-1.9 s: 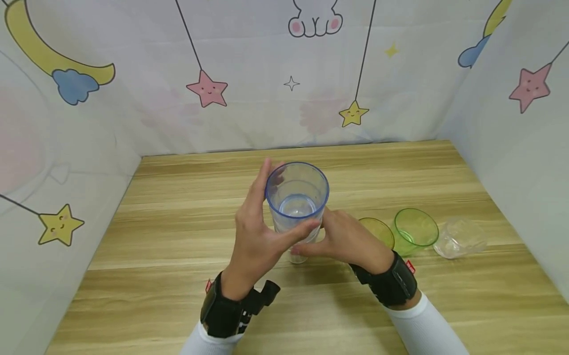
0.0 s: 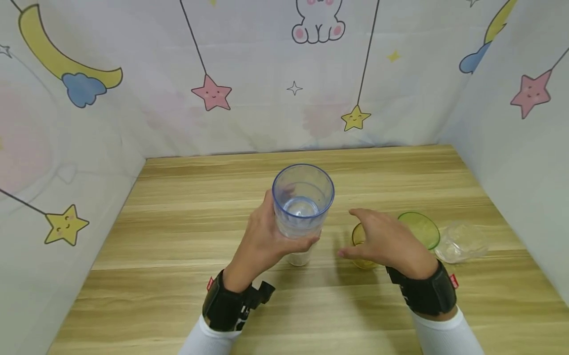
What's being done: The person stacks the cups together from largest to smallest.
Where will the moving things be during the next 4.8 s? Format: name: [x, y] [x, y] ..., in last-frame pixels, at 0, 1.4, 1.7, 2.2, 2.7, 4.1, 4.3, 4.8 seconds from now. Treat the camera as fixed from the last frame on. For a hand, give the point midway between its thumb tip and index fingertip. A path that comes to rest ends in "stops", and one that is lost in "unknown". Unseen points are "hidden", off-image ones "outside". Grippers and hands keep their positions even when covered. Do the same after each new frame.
yellow translucent cup: [364, 247] [371, 235] [370, 230] [371, 210] [371, 204] [379, 204] [381, 197] [382, 192]
right hand: [338, 230] [351, 227] [349, 220] [350, 205] [352, 194] [380, 174] [389, 167] [389, 157]

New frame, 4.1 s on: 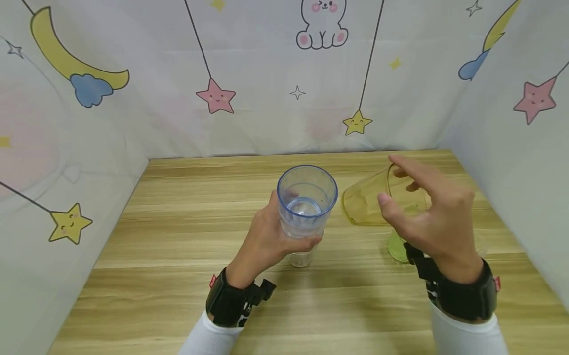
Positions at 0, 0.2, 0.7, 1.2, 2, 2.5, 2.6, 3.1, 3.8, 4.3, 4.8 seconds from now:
yellow translucent cup: [380, 196] [384, 190] [386, 184] [375, 172] [337, 167] [316, 179] [312, 181] [304, 186] [311, 187] stops
right hand: [382, 176] [391, 169] [391, 159] [377, 146] [327, 144] [296, 163] [289, 168] [276, 178] [293, 182] [315, 185] [318, 202]

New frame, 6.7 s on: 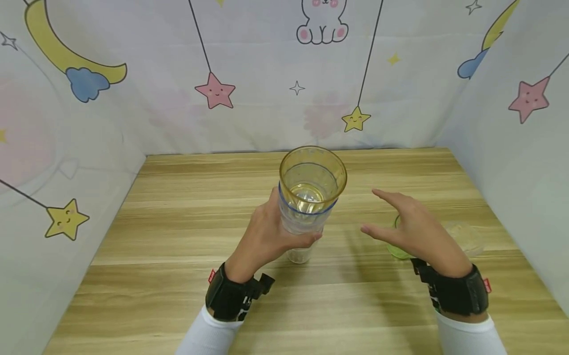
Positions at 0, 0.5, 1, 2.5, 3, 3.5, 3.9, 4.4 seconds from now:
green translucent cup: [402, 241] [402, 241] [402, 241] [403, 236] [399, 229] [392, 221] [390, 216] [387, 213]
right hand: [361, 208] [369, 212] [374, 215] [387, 220] [383, 211] [379, 201] [379, 196] [377, 193]

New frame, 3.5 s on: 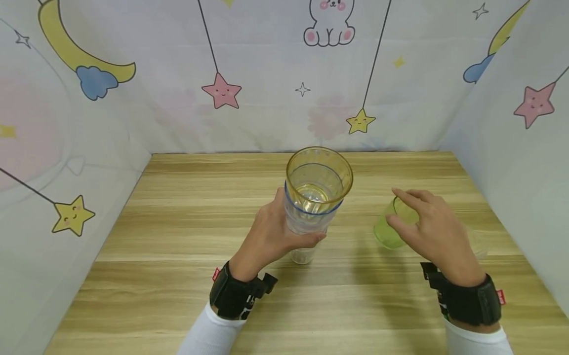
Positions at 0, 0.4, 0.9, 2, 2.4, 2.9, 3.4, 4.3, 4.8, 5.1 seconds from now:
green translucent cup: [397, 223] [396, 218] [393, 215] [392, 207] [393, 205] [392, 202] [394, 199] [391, 188] [404, 178] [408, 171]
right hand: [384, 203] [384, 198] [382, 194] [382, 188] [384, 184] [386, 180] [385, 177] [386, 162] [395, 149] [405, 142]

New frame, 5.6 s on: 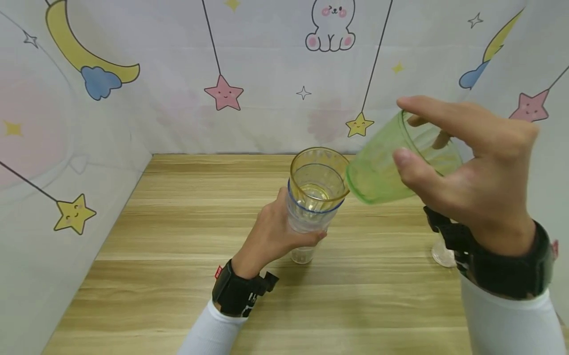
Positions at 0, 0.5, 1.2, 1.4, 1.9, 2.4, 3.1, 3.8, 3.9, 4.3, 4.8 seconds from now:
green translucent cup: [400, 159] [380, 151] [366, 146] [357, 149] [320, 169] [323, 169] [328, 168] stops
right hand: [400, 132] [373, 125] [354, 121] [342, 126] [292, 158] [296, 159] [320, 169] [321, 197] [322, 199] [333, 202] [344, 213]

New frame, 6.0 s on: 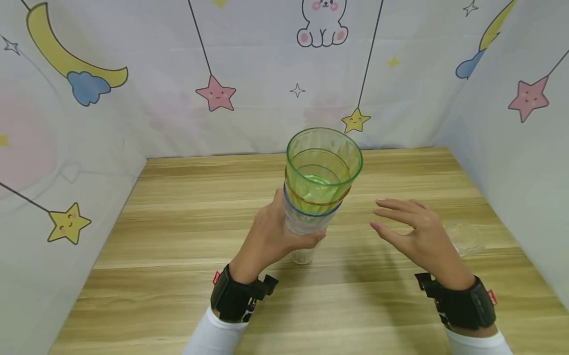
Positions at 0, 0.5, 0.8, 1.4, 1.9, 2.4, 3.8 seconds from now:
right hand: [368, 219] [375, 219] [377, 220] [391, 221] [399, 219] [408, 217] [429, 222]

